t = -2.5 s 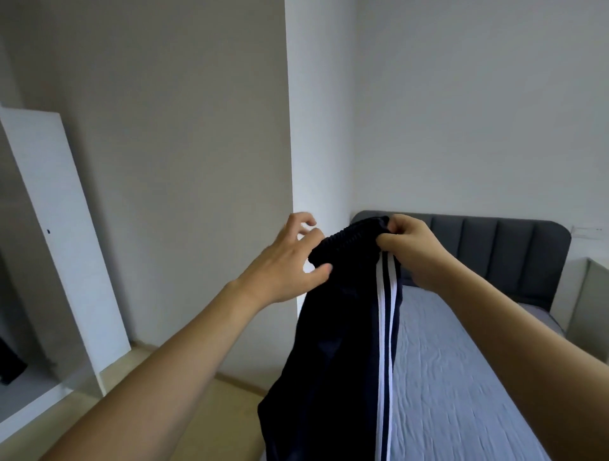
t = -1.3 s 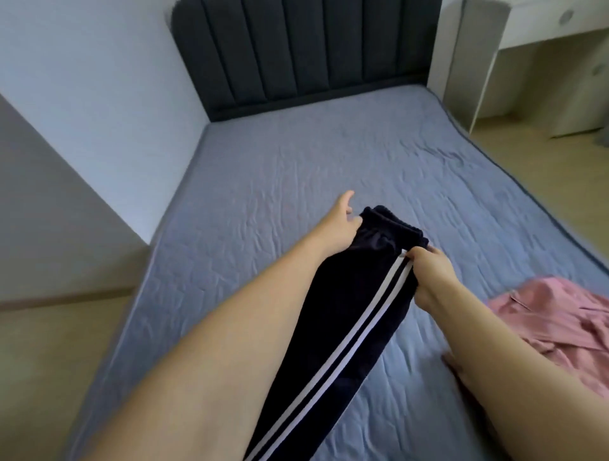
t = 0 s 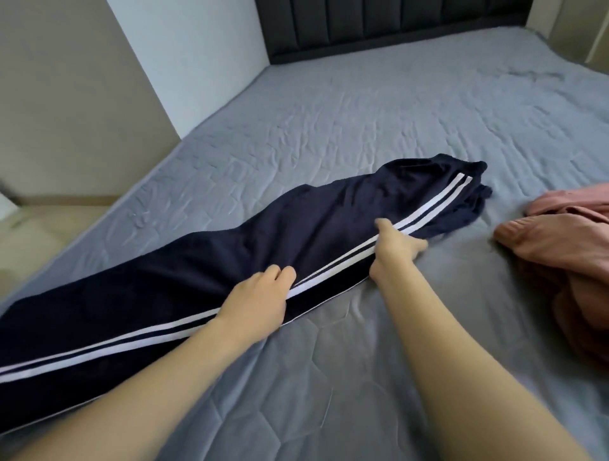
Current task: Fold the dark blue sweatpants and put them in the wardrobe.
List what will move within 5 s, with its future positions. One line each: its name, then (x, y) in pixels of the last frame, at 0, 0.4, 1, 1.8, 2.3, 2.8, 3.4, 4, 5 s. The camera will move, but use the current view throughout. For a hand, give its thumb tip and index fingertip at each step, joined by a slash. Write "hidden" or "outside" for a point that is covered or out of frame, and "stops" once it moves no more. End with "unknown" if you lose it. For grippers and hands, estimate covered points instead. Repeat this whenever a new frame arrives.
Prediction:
dark blue sweatpants with white stripes: (252, 266) (249, 276) (285, 238) (308, 237) (257, 257) (225, 279) (190, 295) (167, 309) (191, 298)
left hand: (272, 295)/(282, 288) (273, 327)/(281, 307) (382, 244)/(369, 248) (293, 256)/(291, 233) (126, 337)/(141, 301) (50, 380)/(47, 374) (8, 351)/(26, 349) outside (15, 335)/(19, 338)

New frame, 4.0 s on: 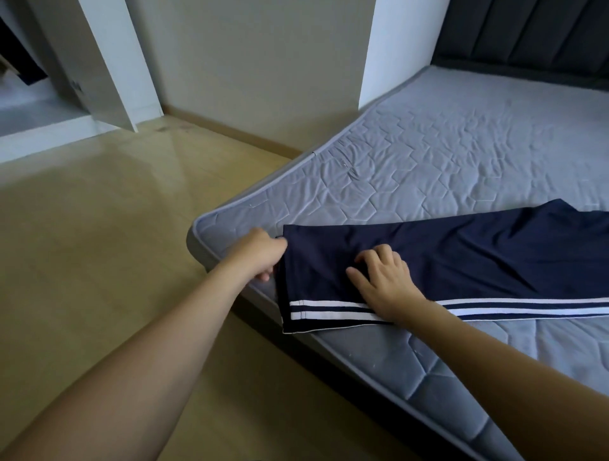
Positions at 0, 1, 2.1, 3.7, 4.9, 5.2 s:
dark blue sweatpants with white stripes: (485, 266) (497, 265) outside (592, 260) outside outside
left hand: (281, 242)/(271, 253) (275, 229)/(267, 231) outside (470, 230)/(466, 231) (571, 187)/(575, 186) outside
right hand: (347, 270)/(356, 261) (315, 311)/(314, 293) outside (588, 301)/outside outside outside

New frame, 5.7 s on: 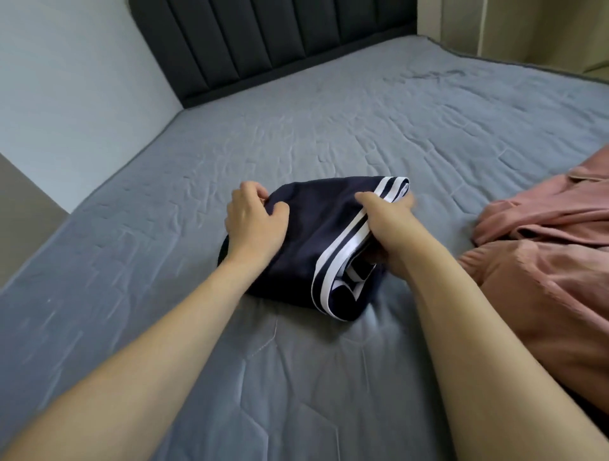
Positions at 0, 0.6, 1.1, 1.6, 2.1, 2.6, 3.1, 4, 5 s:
dark blue sweatpants with white stripes: (314, 238) (295, 231) (305, 233) (287, 228) (307, 237) (315, 244) (306, 244) (325, 263) hidden
left hand: (275, 204)/(265, 197) (346, 272)/(357, 235) (332, 308)/(331, 287) (320, 272)/(323, 260) (312, 337)/(322, 337) (265, 207)/(260, 192) (344, 303)/(318, 257) (351, 187)/(338, 216) unknown
right hand: (358, 196)/(392, 193) (361, 194)/(362, 190) (371, 197)/(372, 194) (361, 193)/(358, 193) (370, 211)/(367, 208) (368, 213)/(416, 219) (374, 201)/(404, 225) (377, 207)/(383, 213) unknown

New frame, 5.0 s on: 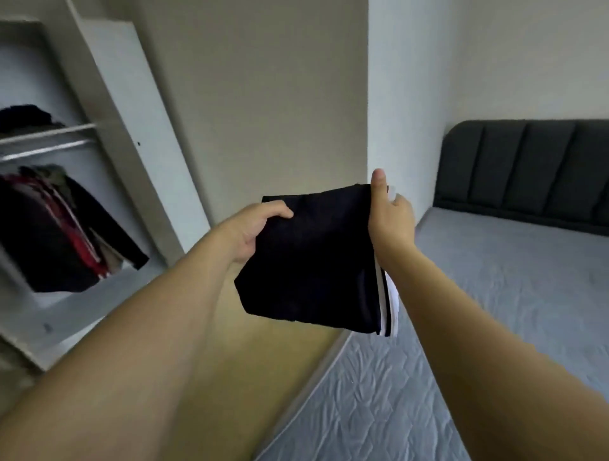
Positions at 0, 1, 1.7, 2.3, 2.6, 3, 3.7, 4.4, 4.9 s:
dark blue sweatpants with white stripes: (319, 261) outside outside outside (19, 122) (28, 134) (23, 125) outside hidden
left hand: (293, 214)/(297, 212) outside outside outside outside (3, 123)/outside outside (63, 101)/(61, 95) (111, 99)/(117, 91)
right hand: (378, 171)/(370, 206) outside outside (6, 71)/(12, 73) (33, 109)/(35, 104) (46, 120)/(52, 122) (48, 114)/(56, 118) (71, 96)/(76, 90) (118, 105)/(127, 93)

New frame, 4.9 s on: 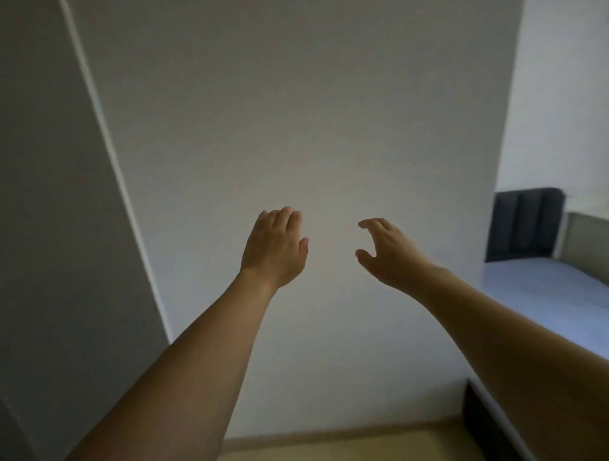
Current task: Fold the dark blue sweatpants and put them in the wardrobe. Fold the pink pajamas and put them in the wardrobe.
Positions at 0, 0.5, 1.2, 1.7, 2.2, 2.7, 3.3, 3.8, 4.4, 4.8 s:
left hand: (305, 235)/(297, 218) outside/(607, 245) outside outside outside outside outside outside outside outside
right hand: (356, 247)/(360, 220) outside outside outside outside outside outside outside outside outside

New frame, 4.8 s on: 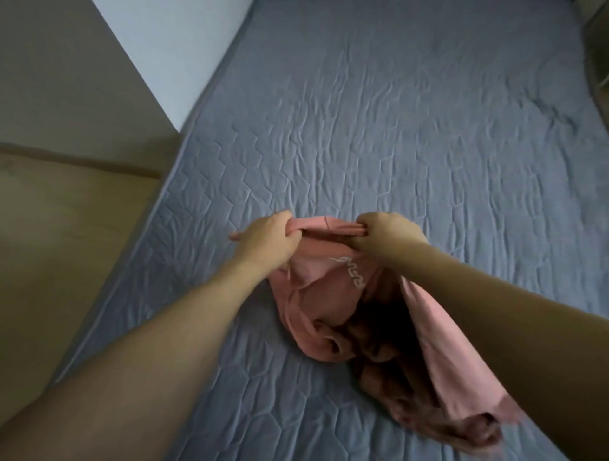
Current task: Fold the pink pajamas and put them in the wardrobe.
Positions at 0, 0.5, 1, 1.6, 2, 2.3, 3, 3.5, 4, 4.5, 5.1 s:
pink pajama shirt with white piping: (357, 276) hidden hidden hidden hidden hidden (299, 363) (298, 340) (304, 280) (311, 267) (306, 277)
dark pink fleece pants: (404, 375) (404, 375) (404, 375) (404, 375) (404, 375) (404, 375) (404, 375) (404, 375) (404, 375) (404, 375) outside

